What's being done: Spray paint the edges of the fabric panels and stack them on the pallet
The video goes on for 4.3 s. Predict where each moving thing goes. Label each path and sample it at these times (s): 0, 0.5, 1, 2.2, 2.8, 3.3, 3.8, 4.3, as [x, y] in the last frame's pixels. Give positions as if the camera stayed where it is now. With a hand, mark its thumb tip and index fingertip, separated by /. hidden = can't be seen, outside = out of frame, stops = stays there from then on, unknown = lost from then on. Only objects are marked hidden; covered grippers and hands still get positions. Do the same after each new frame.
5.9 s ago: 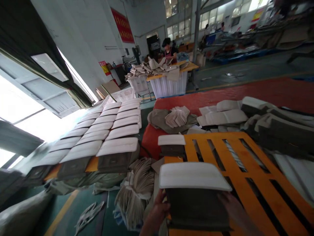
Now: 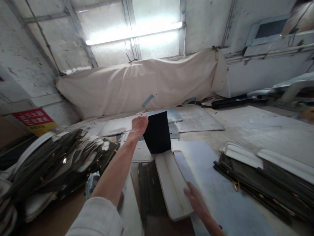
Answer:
olive fabric panel with white flap: hidden [178, 184] [185, 187] [178, 186] [186, 188] [182, 182] [184, 180] [184, 179]
black masking sheet: [158, 133] [160, 134] [163, 141] [152, 143] [164, 197] [163, 199] [164, 199] hidden
left hand: [148, 119]/[146, 122] [147, 123]/[145, 126] [150, 129]/[147, 132] [136, 136]/[135, 138] [165, 234]/outside outside outside unknown

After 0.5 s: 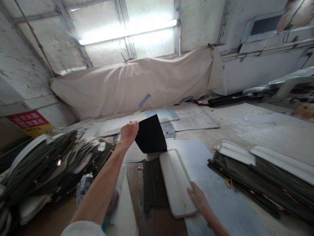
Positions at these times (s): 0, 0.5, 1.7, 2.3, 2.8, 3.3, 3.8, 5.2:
olive fabric panel with white flap: [171, 184] [177, 186] [170, 186] [179, 187] [174, 181] [176, 179] [177, 178] [181, 185]
black masking sheet: [151, 135] [154, 142] [143, 144] [155, 197] [156, 198] [155, 199] hidden [158, 195]
left hand: [138, 125]/[136, 127] [140, 130]/[138, 133] [126, 137]/[127, 140] [155, 233]/outside outside outside unknown
right hand: [189, 188]/[188, 185] [194, 187]/[196, 189] [176, 186]/[174, 179] [181, 181]/[180, 184] [167, 191]/[169, 190] [176, 186]/[173, 185] [176, 186]/[171, 186] [181, 220]/[175, 197]

